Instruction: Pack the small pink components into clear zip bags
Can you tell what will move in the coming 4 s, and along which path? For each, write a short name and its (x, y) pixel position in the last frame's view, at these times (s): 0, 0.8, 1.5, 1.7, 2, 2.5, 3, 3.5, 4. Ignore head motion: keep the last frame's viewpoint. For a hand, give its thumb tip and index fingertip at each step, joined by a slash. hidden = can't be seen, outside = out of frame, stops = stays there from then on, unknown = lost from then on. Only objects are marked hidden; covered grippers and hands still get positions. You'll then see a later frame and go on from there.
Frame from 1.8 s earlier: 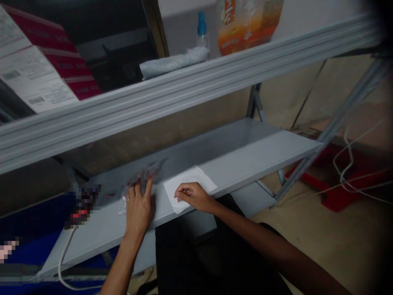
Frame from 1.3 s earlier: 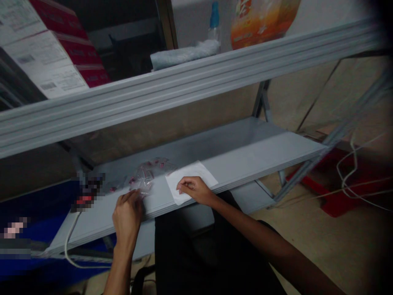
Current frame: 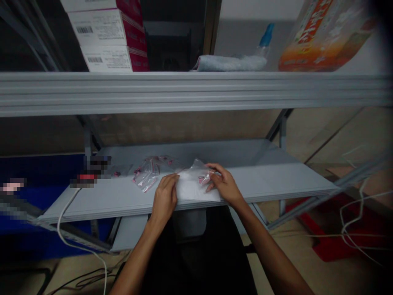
bunch of clear zip bags with pink parts: (152, 172) (152, 172) (158, 165) (156, 165) (153, 164) (149, 170) stops
clear zip bag with red seal: (195, 177) (193, 179) (193, 183) (192, 184) (192, 183) (195, 176) (191, 189) (191, 183) (191, 186)
left hand: (177, 185)/(183, 177) (125, 168)/(123, 162) (149, 169)/(147, 150) unknown
right hand: (209, 173)/(205, 167) (204, 177)/(201, 171) (203, 176)/(198, 174) (201, 178)/(196, 175) (202, 179)/(197, 174) (209, 176)/(207, 179) (192, 187)/(192, 192) (192, 192)/(190, 196) (192, 191)/(193, 198)

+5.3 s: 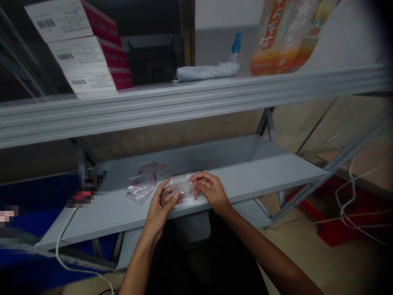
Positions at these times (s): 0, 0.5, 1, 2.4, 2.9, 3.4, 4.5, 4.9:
clear zip bag with red seal: (182, 188) (176, 180) (175, 177) (182, 179) (183, 177) (183, 178) (182, 176) (184, 174)
left hand: (176, 193)/(170, 179) (167, 184)/(165, 179) (166, 184)/(163, 176) (175, 191)/(174, 175) (176, 191)/(176, 179) stops
right hand: (192, 181)/(194, 182) (185, 176)/(185, 180) (183, 179)/(186, 176) (185, 184)/(186, 184) stops

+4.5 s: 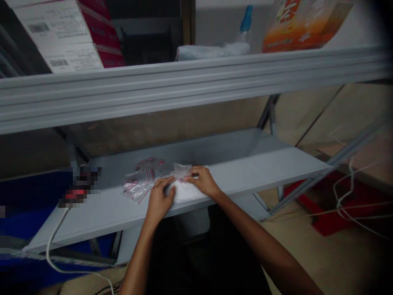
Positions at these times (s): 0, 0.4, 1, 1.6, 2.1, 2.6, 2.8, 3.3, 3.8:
clear zip bag with red seal: (182, 172) (184, 170) (186, 171) (188, 167) (222, 161) (226, 159) (222, 161) stops
left hand: (175, 187)/(177, 178) (176, 186)/(177, 178) (176, 188)/(179, 177) (173, 188)/(178, 177) (175, 187)/(178, 178) (172, 185)/(174, 175) (174, 188)/(176, 176) (167, 186)/(170, 175) (141, 183)/(141, 175)
right hand: (184, 179)/(186, 180) (185, 178)/(187, 178) (186, 179)/(185, 178) (188, 175)/(189, 177) (217, 162)/(221, 156) (226, 159)/(231, 152) (227, 160)/(227, 157) (227, 162)/(225, 160) (231, 158)/(229, 157)

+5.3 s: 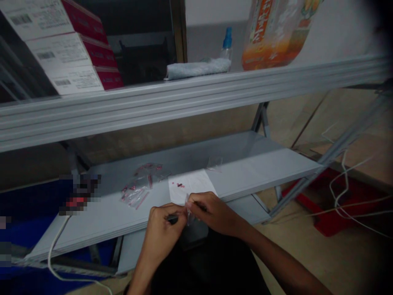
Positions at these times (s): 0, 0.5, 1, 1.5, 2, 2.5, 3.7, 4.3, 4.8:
clear zip bag with red seal: (188, 208) (195, 202) (186, 198) (179, 186) (181, 175) (185, 172) (190, 172) (216, 162) (217, 160)
left hand: (187, 212)/(195, 218) (189, 211)/(191, 220) (178, 195)/(177, 185) (172, 187)/(164, 180) (175, 173)/(172, 167) (177, 183)/(172, 173) (180, 188)/(180, 176) (166, 187)/(167, 182) (138, 185)/(138, 181)
right hand: (189, 205)/(197, 216) (196, 197)/(196, 199) (198, 188)/(194, 195) (188, 186)/(190, 192) (189, 181)/(186, 171) (193, 179)/(192, 177) (193, 180)/(197, 180) (218, 161)/(224, 158) (210, 166)/(209, 167)

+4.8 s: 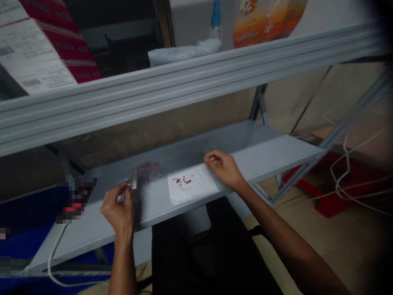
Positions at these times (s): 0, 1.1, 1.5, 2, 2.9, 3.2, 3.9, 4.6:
clear zip bag with red seal: (135, 180) (183, 192) (182, 190) (181, 190) (172, 178) (175, 173) (181, 168) (185, 166)
left hand: (131, 188)/(131, 183) (175, 201)/(182, 191) (184, 204)/(189, 202) (181, 205)/(184, 210) (169, 182)/(160, 174) (167, 175)/(162, 172) (172, 167)/(171, 160) (179, 175)/(177, 166)
right hand: (206, 161)/(205, 163) (184, 197)/(190, 199) (182, 196)/(190, 206) (191, 193)/(193, 193) (185, 178)/(184, 182) (185, 173)/(188, 168) (193, 173)/(193, 173) (195, 175)/(194, 176)

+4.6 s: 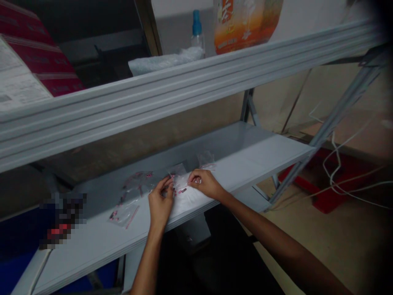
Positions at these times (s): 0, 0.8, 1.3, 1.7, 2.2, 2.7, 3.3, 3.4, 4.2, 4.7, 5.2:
clear zip bag with red seal: (178, 175) (179, 178) (180, 179) (183, 180) (187, 166) (202, 161) (195, 164) stops
clear zip bag with red seal: (124, 214) (124, 214) (124, 214) (124, 214) (124, 214) (124, 214) (124, 214) (124, 214) (133, 208) (170, 203) (174, 225)
left hand: (173, 185)/(171, 176) (177, 192)/(170, 177) (178, 192)/(171, 176) (182, 194)/(172, 173) (168, 194)/(165, 181) (165, 197)/(168, 188) (163, 199)/(167, 192) (161, 200)/(166, 192) (136, 215)/(139, 214) (173, 218)/(178, 209) (173, 225)/(179, 231)
right hand: (189, 183)/(189, 184) (189, 185)/(190, 186) (189, 185)/(190, 186) (189, 185)/(190, 185) (189, 179)/(193, 178) (205, 164)/(209, 163) (186, 182)/(183, 183) (184, 184)/(180, 183) (165, 209)/(163, 210) (173, 210)/(175, 214) (171, 221)/(180, 230)

